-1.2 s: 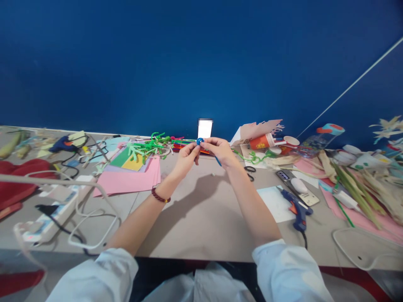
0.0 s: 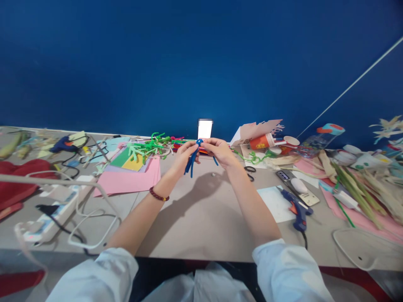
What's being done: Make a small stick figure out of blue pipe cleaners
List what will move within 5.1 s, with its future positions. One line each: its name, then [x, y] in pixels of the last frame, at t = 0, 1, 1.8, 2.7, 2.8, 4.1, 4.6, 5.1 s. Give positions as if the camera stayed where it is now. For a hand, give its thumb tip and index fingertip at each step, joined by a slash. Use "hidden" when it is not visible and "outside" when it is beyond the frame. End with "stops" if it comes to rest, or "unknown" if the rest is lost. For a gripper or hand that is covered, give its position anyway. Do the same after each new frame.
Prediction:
left hand: [199, 145]/[199, 146] [199, 144]/[199, 150] [199, 145]/[197, 151] [201, 147]/[199, 153] [200, 147]/[197, 154] [201, 147]/[197, 154] [197, 148]/[195, 159] [201, 148]/[199, 153]

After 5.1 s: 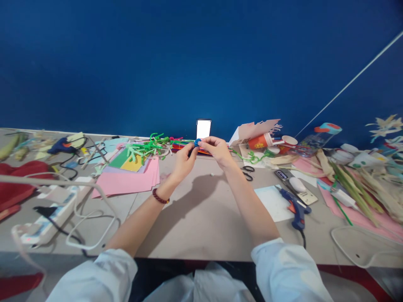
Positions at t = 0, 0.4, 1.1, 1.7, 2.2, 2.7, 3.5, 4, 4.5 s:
left hand: [200, 148]/[197, 153] [200, 148]/[197, 154] [200, 147]/[197, 153] [198, 148]/[197, 157] [196, 149]/[195, 156] [198, 147]/[197, 154] [194, 141]/[198, 150] [199, 145]/[197, 148] [198, 145]/[193, 151]

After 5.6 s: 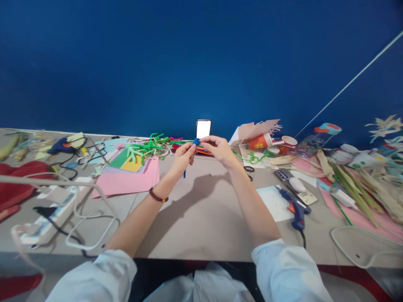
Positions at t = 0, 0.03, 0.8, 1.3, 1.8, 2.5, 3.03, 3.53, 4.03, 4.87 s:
left hand: [197, 144]/[195, 152] [197, 144]/[195, 152] [197, 145]/[199, 153] [197, 145]/[197, 143] [197, 146]/[197, 148] [202, 150]/[202, 152] [201, 149]/[202, 145] [198, 148]/[196, 143] [197, 146]/[195, 146] [194, 144]/[196, 147]

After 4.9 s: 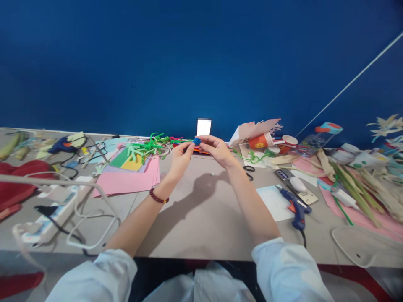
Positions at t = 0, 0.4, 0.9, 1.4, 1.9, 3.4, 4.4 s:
blue pipe cleaner figure: [196, 143] [198, 146] [198, 152] [198, 147] [201, 151] [200, 146] [195, 152]
left hand: [195, 143]/[196, 146] [199, 145]/[195, 154] [197, 152]/[196, 159] [201, 150]/[199, 156] [202, 153]/[203, 164] [201, 148]/[197, 157] [200, 146]/[201, 147]
right hand: [200, 145]/[196, 138] [203, 147]/[199, 140] [203, 151]/[198, 146] [202, 147]/[199, 142] [206, 150]/[200, 146] [205, 147]/[199, 144] [202, 147]/[196, 145]

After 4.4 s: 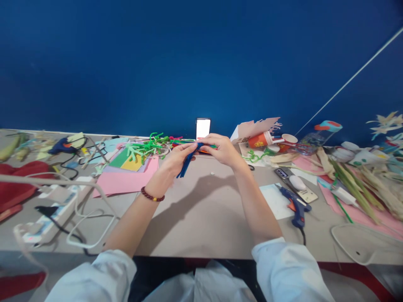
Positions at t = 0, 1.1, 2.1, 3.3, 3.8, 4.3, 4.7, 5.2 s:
right hand: [201, 147]/[194, 144] [199, 147]/[193, 143] [200, 148]/[194, 148] [199, 150]/[195, 154] [199, 149]/[195, 154] [200, 148]/[193, 149] [199, 150]/[195, 153] [202, 144]/[199, 141]

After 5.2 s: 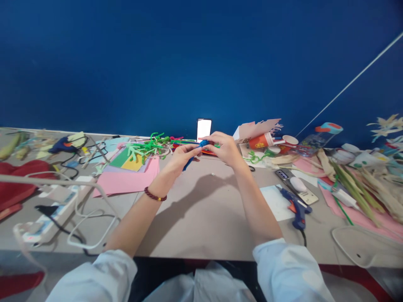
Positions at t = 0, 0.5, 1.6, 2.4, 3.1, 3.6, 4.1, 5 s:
left hand: [204, 149]/[203, 149] [203, 148]/[202, 154] [200, 151]/[198, 157] [201, 146]/[200, 149] [198, 143]/[195, 154] [198, 143]/[196, 156] [202, 149]/[200, 159] [199, 147]/[198, 159]
right hand: [204, 145]/[201, 142] [207, 147]/[204, 143] [203, 150]/[201, 147] [205, 148]/[195, 147] [201, 149]/[197, 146] [200, 150]/[199, 147] [203, 148]/[202, 147] [200, 151]/[196, 149]

